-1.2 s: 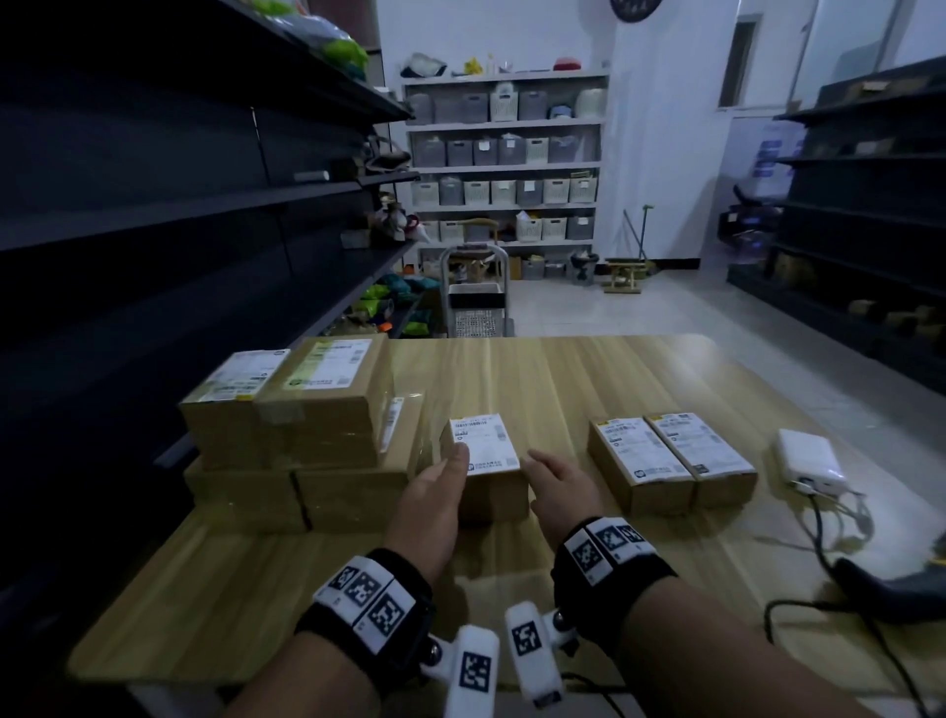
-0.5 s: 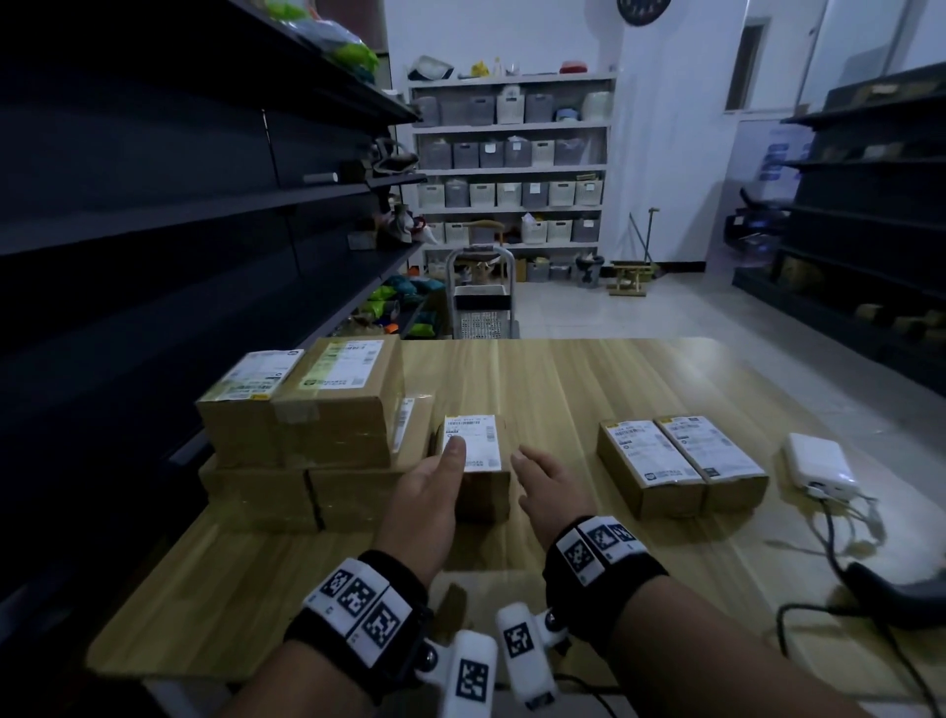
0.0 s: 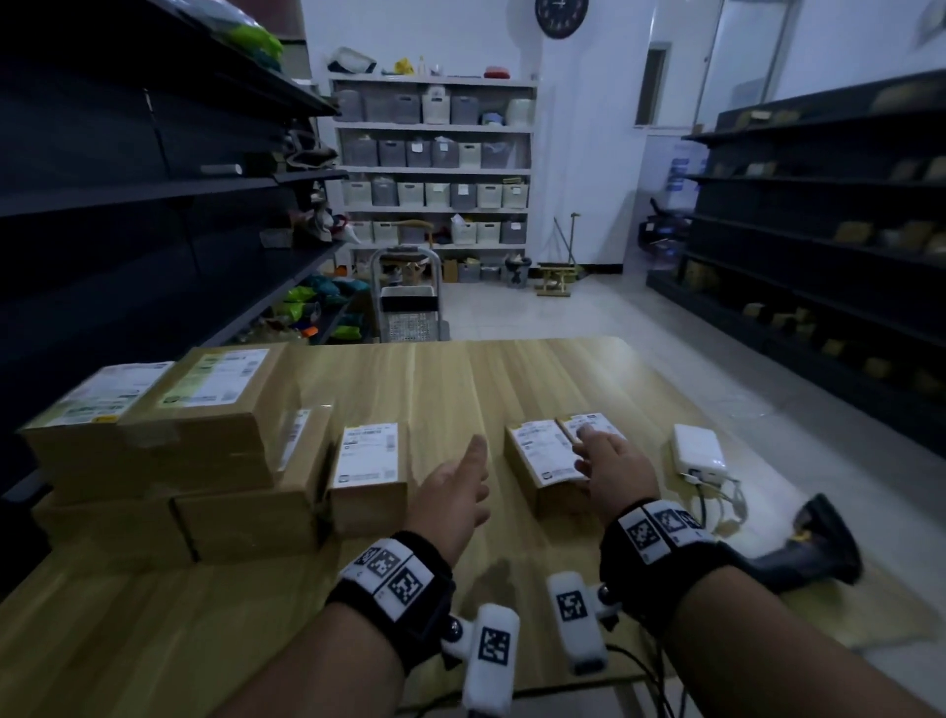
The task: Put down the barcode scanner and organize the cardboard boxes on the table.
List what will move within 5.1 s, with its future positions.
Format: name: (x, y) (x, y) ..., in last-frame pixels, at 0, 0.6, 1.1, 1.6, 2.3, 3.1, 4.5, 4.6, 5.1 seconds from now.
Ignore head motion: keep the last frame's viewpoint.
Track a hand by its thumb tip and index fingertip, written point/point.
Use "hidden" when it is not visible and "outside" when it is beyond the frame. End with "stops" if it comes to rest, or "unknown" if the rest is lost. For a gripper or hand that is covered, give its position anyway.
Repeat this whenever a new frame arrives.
small cardboard box with white label: (544, 465) (541, 464) (403, 419) (364, 438) (369, 449) stops
small cardboard box with white label: (593, 434) (593, 434) (593, 434) (593, 434) (593, 434) (593, 434) (364, 372) (357, 382) (358, 390)
left hand: (482, 427)/(483, 453) (530, 425)/(551, 464) (348, 383)/(390, 404) (306, 397)/(342, 412) (333, 379)/(353, 402) (535, 422)/(528, 461) (284, 311)/(355, 360) (282, 327)/(345, 367) (292, 326)/(317, 365)
right hand: (579, 422)/(570, 442) (587, 459)/(601, 445) (467, 410)/(446, 420) (424, 431)/(405, 444) (435, 427)/(415, 441) (657, 399)/(643, 425) (426, 350)/(405, 377) (414, 359)/(394, 385) (416, 364)/(403, 384)

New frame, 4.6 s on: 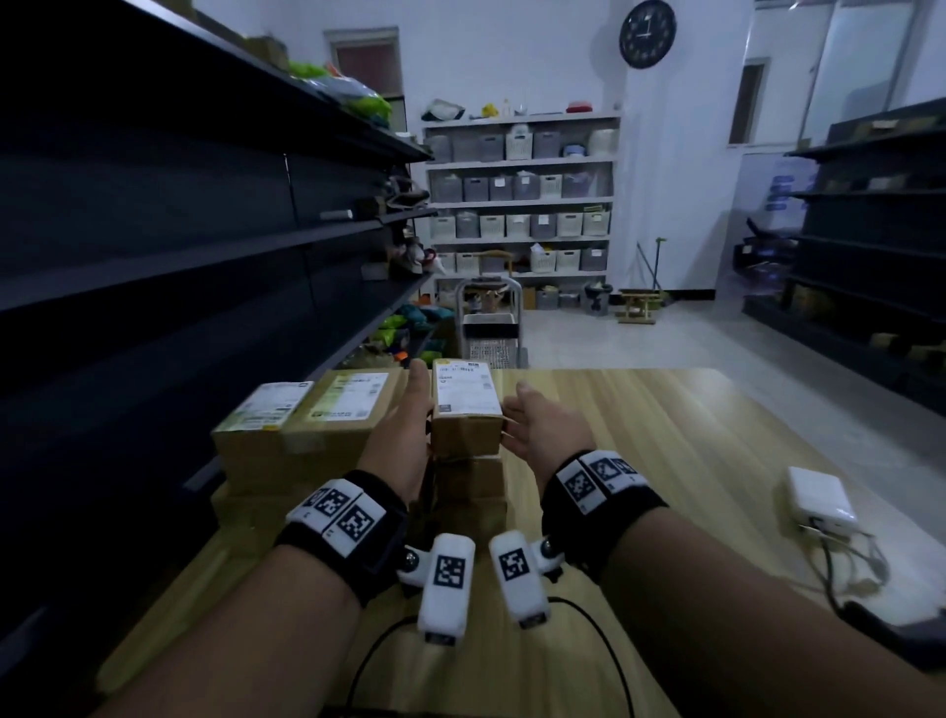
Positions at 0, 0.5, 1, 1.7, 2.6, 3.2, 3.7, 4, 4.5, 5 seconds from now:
black corded barcode scanner: (905, 635) (905, 635) (905, 635) (905, 635) outside outside (783, 492) (664, 476) (635, 483) (638, 491)
left hand: (415, 356)/(458, 392) (430, 356)/(432, 389) (457, 361)/(482, 396) (514, 445)/(535, 468) (847, 533)/(832, 583) (867, 632)/(855, 600) (746, 553)/(737, 533) (650, 526)/(648, 518) (623, 536)/(617, 524) (622, 535)/(617, 524)
right hand: (518, 387)/(499, 410) (518, 392)/(504, 409) (573, 411)/(559, 415) (666, 449)/(636, 461) outside (943, 583)/(936, 619) (755, 499)/(759, 502) (657, 496)/(660, 487) (640, 511)/(639, 501) (660, 508)/(658, 496)

